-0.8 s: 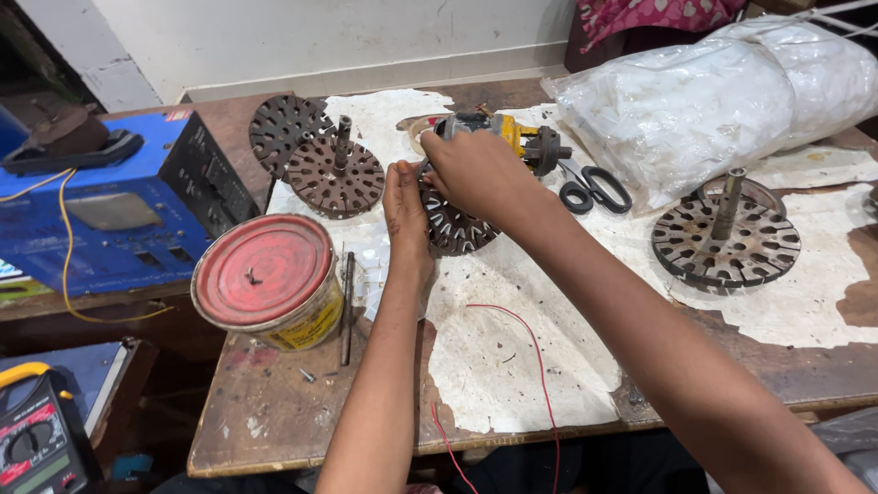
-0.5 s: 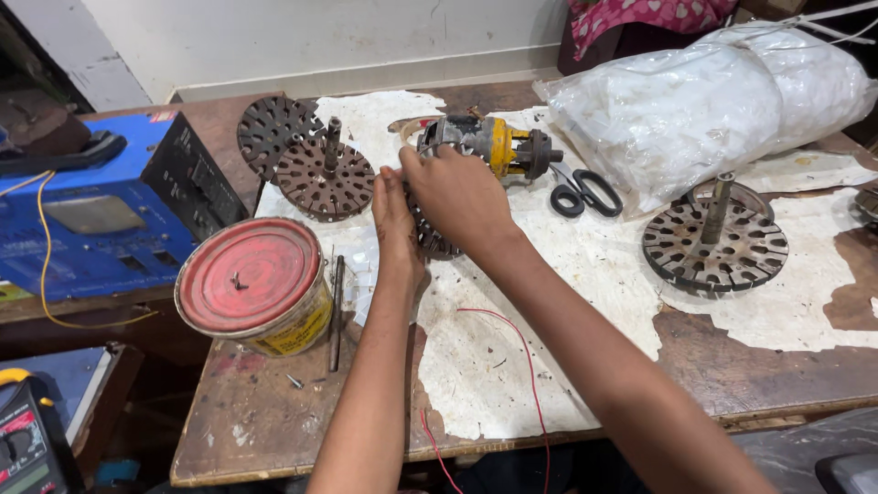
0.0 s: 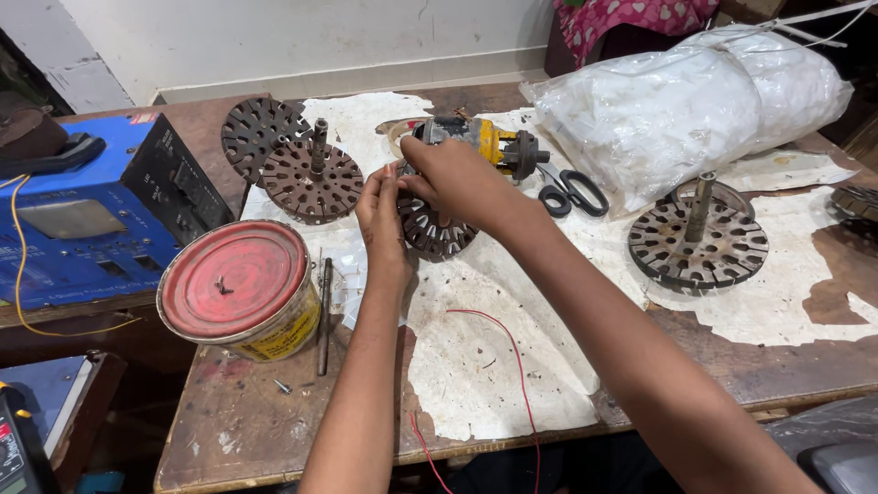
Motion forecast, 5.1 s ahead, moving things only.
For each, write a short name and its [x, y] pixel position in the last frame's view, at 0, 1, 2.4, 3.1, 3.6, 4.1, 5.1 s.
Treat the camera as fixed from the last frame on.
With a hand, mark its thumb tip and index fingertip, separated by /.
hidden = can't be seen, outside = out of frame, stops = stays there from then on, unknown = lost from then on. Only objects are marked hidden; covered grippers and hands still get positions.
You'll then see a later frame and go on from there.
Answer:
left hand: [388, 172]/[403, 169] [428, 172]/[430, 162] [418, 170]/[420, 170] [425, 171]/[422, 164] [421, 172]/[418, 164] [427, 169]/[429, 161] [434, 173]/[432, 162]
right hand: [396, 179]/[414, 164] [442, 169]/[447, 156] [429, 167]/[442, 156] [434, 162]/[436, 148] [432, 168]/[427, 155] [432, 162]/[454, 152] [434, 161]/[449, 154]

